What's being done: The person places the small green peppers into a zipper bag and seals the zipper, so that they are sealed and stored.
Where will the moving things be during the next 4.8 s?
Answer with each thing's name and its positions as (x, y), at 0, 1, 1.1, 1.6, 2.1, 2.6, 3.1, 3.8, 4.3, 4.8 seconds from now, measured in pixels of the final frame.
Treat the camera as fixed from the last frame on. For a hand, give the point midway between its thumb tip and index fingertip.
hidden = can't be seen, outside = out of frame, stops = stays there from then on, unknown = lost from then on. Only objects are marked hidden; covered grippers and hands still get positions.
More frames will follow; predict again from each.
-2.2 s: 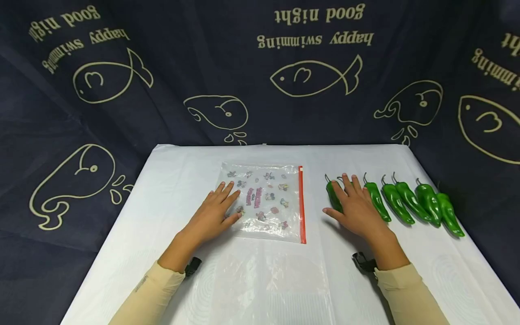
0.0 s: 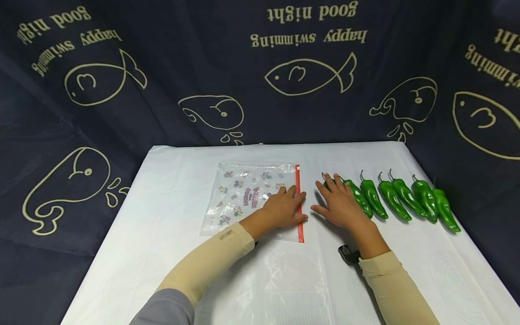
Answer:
left hand: (308, 206) (299, 207) (298, 207) (297, 210) (297, 209) (297, 209) (299, 199) (297, 212) (285, 198) (284, 208)
right hand: (317, 195) (308, 197) (306, 198) (300, 200) (299, 202) unknown

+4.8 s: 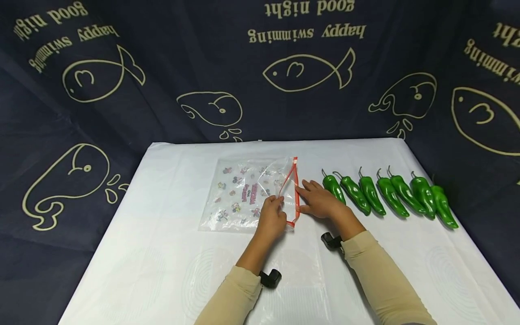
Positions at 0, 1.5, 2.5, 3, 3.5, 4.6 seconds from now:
left hand: (282, 205) (268, 198) stops
right hand: (297, 198) (298, 199) (298, 198) (310, 189) (330, 185) (332, 186)

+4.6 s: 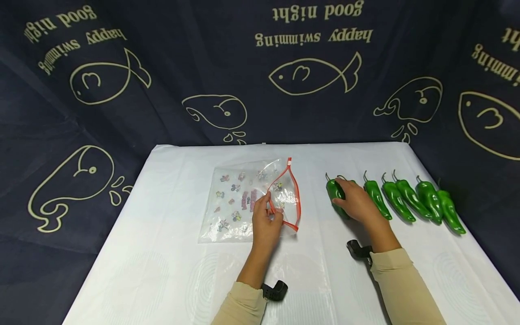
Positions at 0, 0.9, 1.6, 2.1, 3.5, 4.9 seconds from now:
green pepper: (336, 197) (328, 197) (318, 197) (310, 193) (293, 201) (287, 204)
right hand: (337, 190) (328, 188) (320, 189) (314, 185) (296, 195) (294, 199)

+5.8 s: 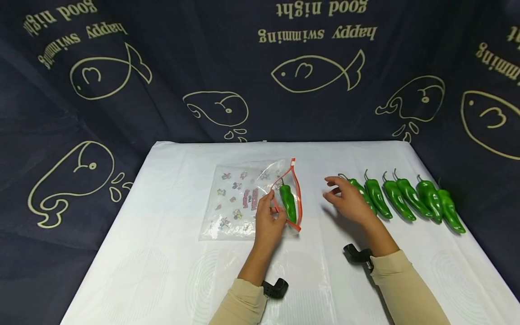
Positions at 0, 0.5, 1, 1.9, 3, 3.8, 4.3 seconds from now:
green pepper: (362, 194) (362, 194) (362, 194) (356, 192) (352, 202) (330, 196) (315, 192)
right hand: (326, 187) (349, 182) (356, 187) (357, 190) (349, 191) (332, 185) (318, 182)

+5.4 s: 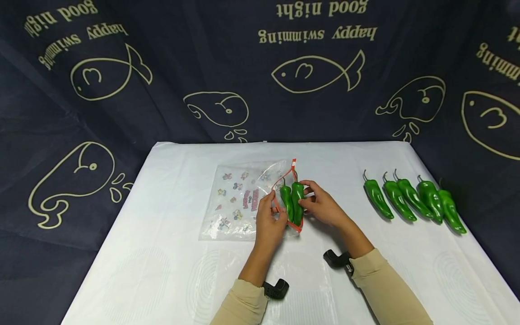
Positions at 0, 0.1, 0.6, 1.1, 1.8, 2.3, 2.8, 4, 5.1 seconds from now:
green pepper: (297, 201) (297, 202) (293, 204) (289, 204) (283, 203) stops
right hand: (300, 193) (299, 193) (296, 197) (295, 197) (293, 195) (286, 197) (292, 196) (369, 180) (375, 187)

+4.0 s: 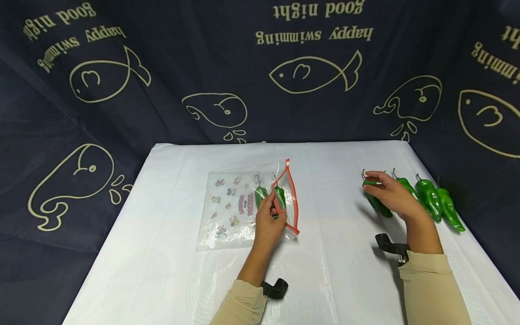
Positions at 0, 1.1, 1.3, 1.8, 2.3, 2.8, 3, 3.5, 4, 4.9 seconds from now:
green pepper: (375, 200) (373, 194) (373, 197) (363, 202) (357, 201) (347, 199) (341, 198) (326, 195) (310, 192) (292, 201)
right hand: (367, 180) (374, 186) (374, 188) (371, 189) (360, 189) (352, 187) (346, 187) (333, 183) (317, 180) (296, 193)

